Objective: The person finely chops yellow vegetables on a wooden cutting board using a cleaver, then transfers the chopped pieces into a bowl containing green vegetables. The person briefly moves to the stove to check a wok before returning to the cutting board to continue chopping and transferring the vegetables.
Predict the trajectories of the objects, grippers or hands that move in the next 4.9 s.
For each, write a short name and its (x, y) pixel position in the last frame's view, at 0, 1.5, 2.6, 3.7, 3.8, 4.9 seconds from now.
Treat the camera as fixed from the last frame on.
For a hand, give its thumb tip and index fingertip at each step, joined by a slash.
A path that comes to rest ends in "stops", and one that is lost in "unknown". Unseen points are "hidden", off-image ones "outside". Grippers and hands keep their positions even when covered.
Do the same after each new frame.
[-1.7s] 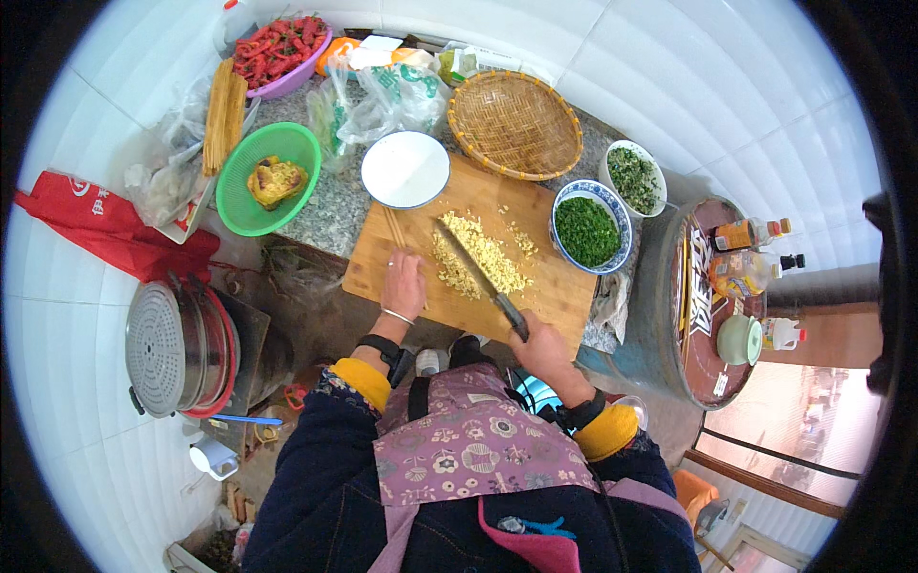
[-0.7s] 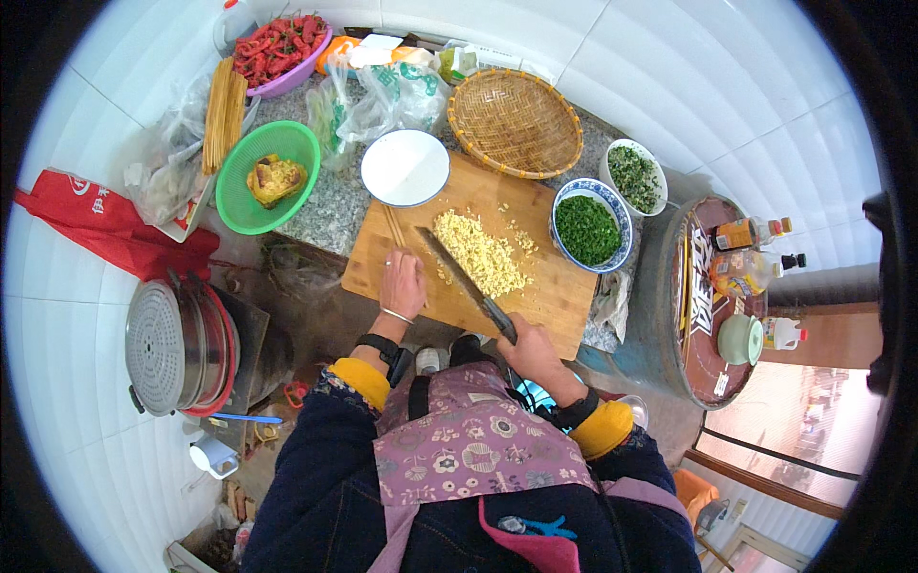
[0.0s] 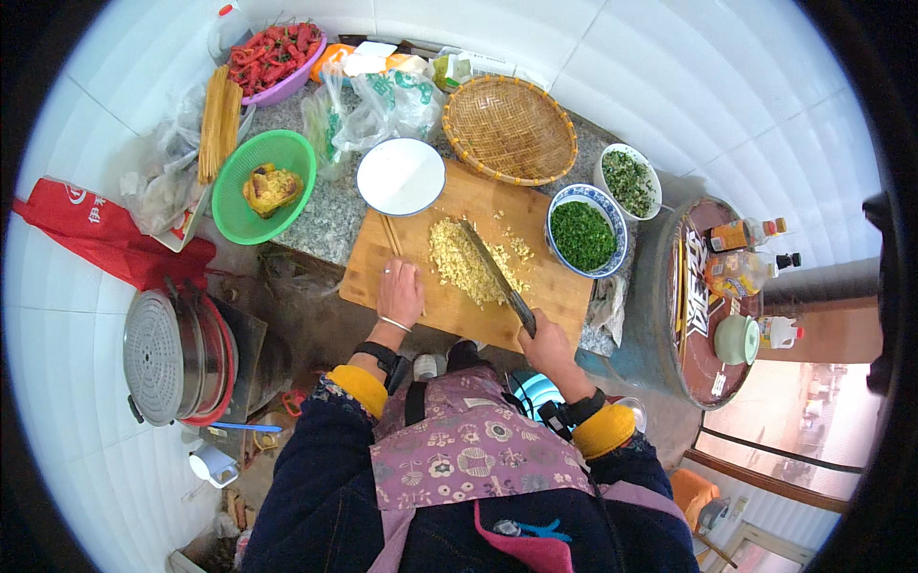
steel cleaver with black handle: (498, 275) (498, 267) (497, 276) (480, 277) (479, 274) (529, 267)
left hand: (414, 279)/(414, 273) (415, 280)/(415, 269) (414, 279)/(417, 265) (415, 279)/(417, 264) (415, 279)/(417, 264) (525, 318)/(520, 264)

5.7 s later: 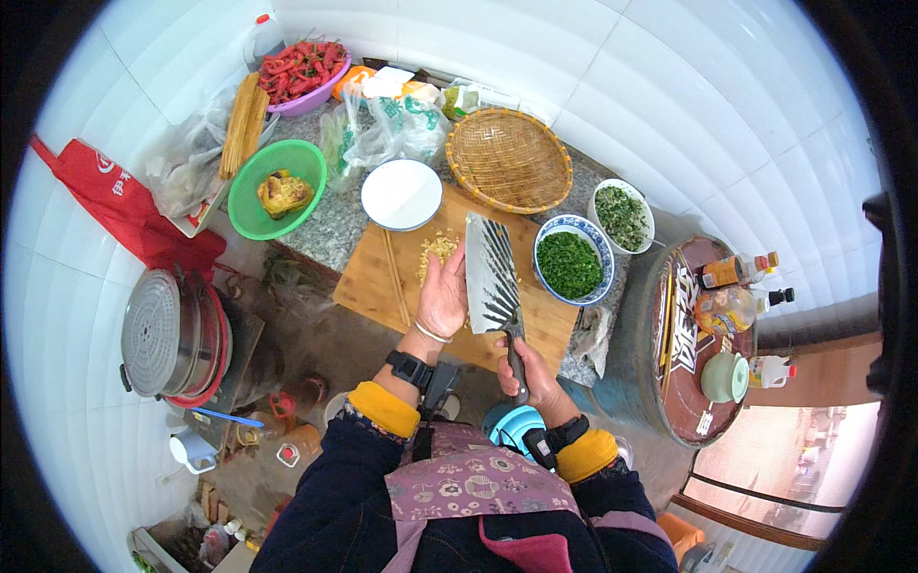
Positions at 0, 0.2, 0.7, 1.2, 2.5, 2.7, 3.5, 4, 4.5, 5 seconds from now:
steel cleaver with black handle: (498, 289) (496, 275) (529, 304) (534, 359) (493, 332) (495, 329) (502, 334) stops
left hand: (430, 252)/(471, 240) (431, 262)/(469, 253) (449, 265)/(459, 256) (439, 281)/(421, 255) (480, 311)/(483, 275) (477, 304)/(480, 269) (443, 266)/(445, 251) (432, 253)/(449, 243) (432, 253)/(454, 246) (449, 256)/(477, 253)
right hand: (517, 338)/(496, 345) (515, 321)/(496, 327) (540, 356)/(528, 360) (534, 401)/(527, 401) (495, 368)/(484, 371) (497, 369)/(485, 370) (504, 371)/(493, 374) (500, 360)/(509, 357) (506, 365)/(525, 345) (458, 337)/(479, 294)

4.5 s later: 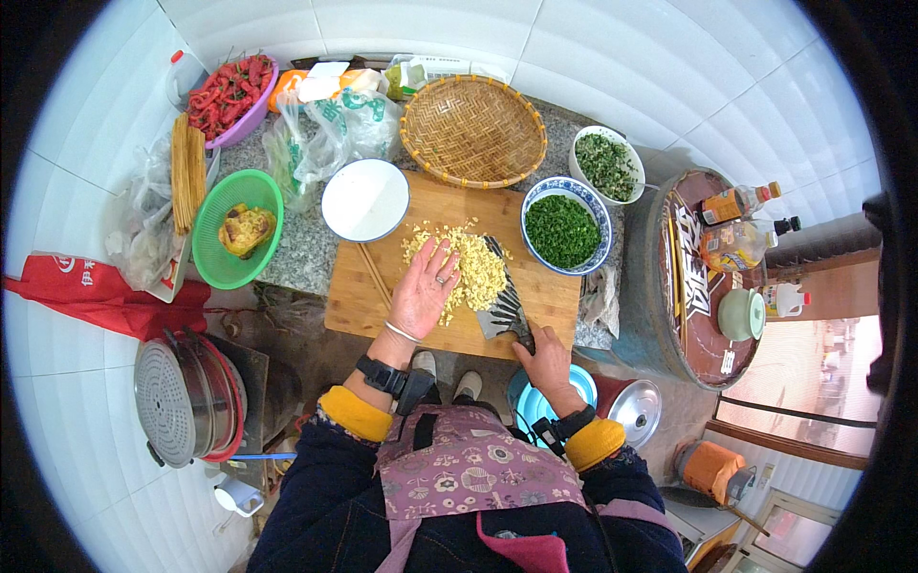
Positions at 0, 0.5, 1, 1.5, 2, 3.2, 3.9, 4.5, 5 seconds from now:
blue-and-white bowl of chopped greens: (564, 226) (564, 226) (564, 226) (564, 226) (555, 227) (549, 238) (549, 239) (551, 238) (562, 254)
small metal spoon: (648, 186) (648, 186) (648, 186) (648, 186) (648, 186) hidden (594, 201) (593, 209) (581, 272)
left hand: (413, 254)/(435, 239) (431, 255)/(461, 241) (498, 230)/(525, 226) (533, 217)/(548, 217) (522, 246)/(509, 233) (523, 263)/(525, 251) (523, 266)/(524, 250) (522, 263)/(524, 250) (526, 276)/(533, 257)
right hand: (518, 346)/(532, 322) (462, 338)/(473, 289) (498, 303)/(521, 254) (556, 259)/(558, 231) (594, 266)/(601, 249) (639, 194)/(642, 178) (620, 223)/(619, 208) (622, 229)/(622, 215) (620, 296)/(620, 279)

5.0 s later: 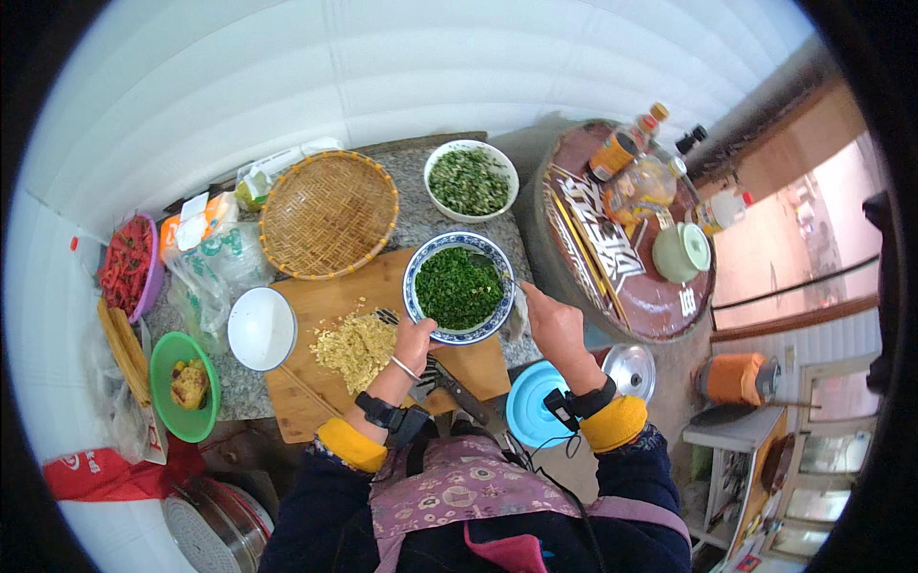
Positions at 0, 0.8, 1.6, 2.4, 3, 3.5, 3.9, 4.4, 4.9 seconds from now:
blue-and-white bowl of chopped greens: (459, 288) (655, 496) (701, 559) (731, 539) (743, 518) (751, 528) stops
small metal spoon: (506, 276) (627, 486) (676, 557) (743, 532) stops
left hand: (435, 323)/(437, 301) (620, 496)/(630, 478) (696, 548)/(696, 546) (727, 530)/(725, 528) (737, 508)/(736, 506) (749, 504)/(755, 496) (733, 568)/(739, 567) outside outside/(727, 572)
right hand: (530, 304)/(525, 287) (649, 535)/(657, 526) outside (727, 570)/(729, 569) outside outside outside outside outside

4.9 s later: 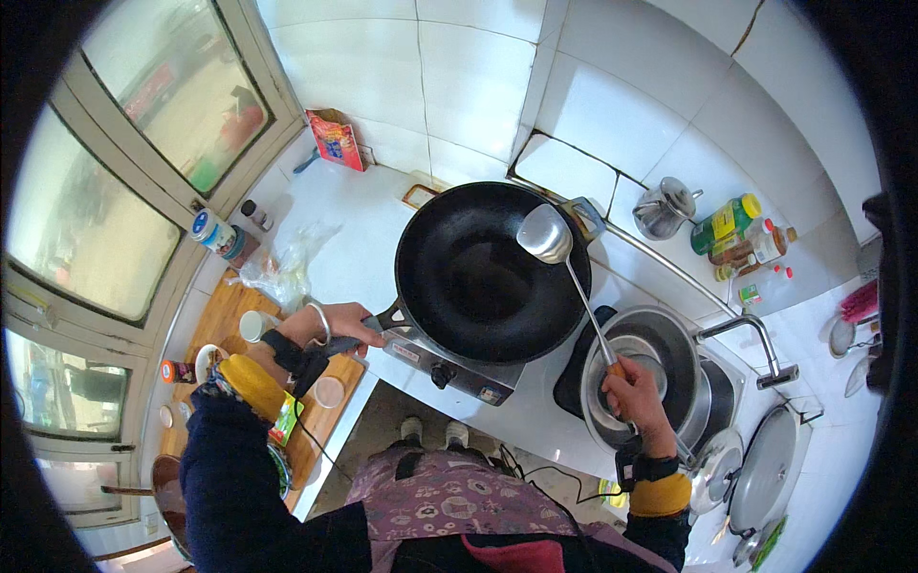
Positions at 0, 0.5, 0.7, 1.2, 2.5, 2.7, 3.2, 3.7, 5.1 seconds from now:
black wok with grey handle: (492, 272) (493, 276) (480, 278) (328, 316) (207, 504) (209, 508) (215, 525) (213, 546) (207, 514)
metal spatula with wooden handle: (581, 292) (581, 296) (581, 301) (468, 275) (266, 480) (272, 483) (263, 473) (275, 445) (289, 424)
left hand: (381, 347)/(371, 348) (383, 383)/(374, 381) (385, 404)/(376, 401) (354, 488)/(348, 485) (307, 572)/outside outside outside outside (316, 572)/outside
right hand: (609, 381)/(605, 371) (603, 392)/(600, 384) (603, 394)/(600, 386) (551, 347)/(536, 318) (288, 477)/(301, 475) (297, 475)/(307, 476) (288, 461)/(297, 462) (301, 432)/(310, 431) (343, 430)/(335, 415)

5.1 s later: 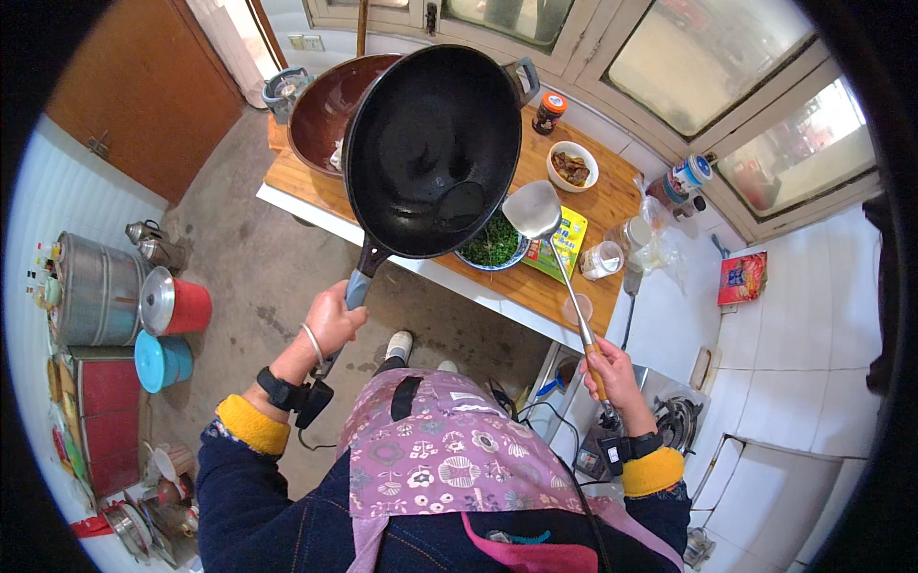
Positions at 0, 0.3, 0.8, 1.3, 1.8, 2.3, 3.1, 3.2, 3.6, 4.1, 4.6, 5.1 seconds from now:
black wok with grey handle: (433, 152) (454, 148) (478, 146) (491, 151) (490, 152) (482, 146) (478, 148) (476, 146) (457, 130) (466, 145) (468, 147) (473, 147)
metal spatula with wooden handle: (565, 279) (559, 284) (556, 290) (545, 264) (541, 287) (537, 284) (547, 288) (551, 288) (533, 292) (539, 231) (543, 275) (516, 209)
left hand: (366, 310)/(357, 306) (364, 305)/(354, 296) (370, 300)/(357, 290) (374, 300)/(364, 288) (375, 299)/(364, 288) (372, 299)/(361, 288) (375, 297)/(362, 286) (376, 297)/(363, 287) (383, 294)/(372, 286) (381, 303)/(370, 291) stops
right hand: (591, 354)/(587, 334) (579, 357)/(577, 336) (571, 362)/(573, 339) (564, 347)/(578, 312) (572, 359)/(575, 327) (569, 354)/(571, 324) (563, 377)/(573, 346) (557, 373)/(571, 343) (535, 379)/(552, 349) (561, 316)/(573, 279) (578, 343)/(576, 313) (541, 301)/(551, 265)

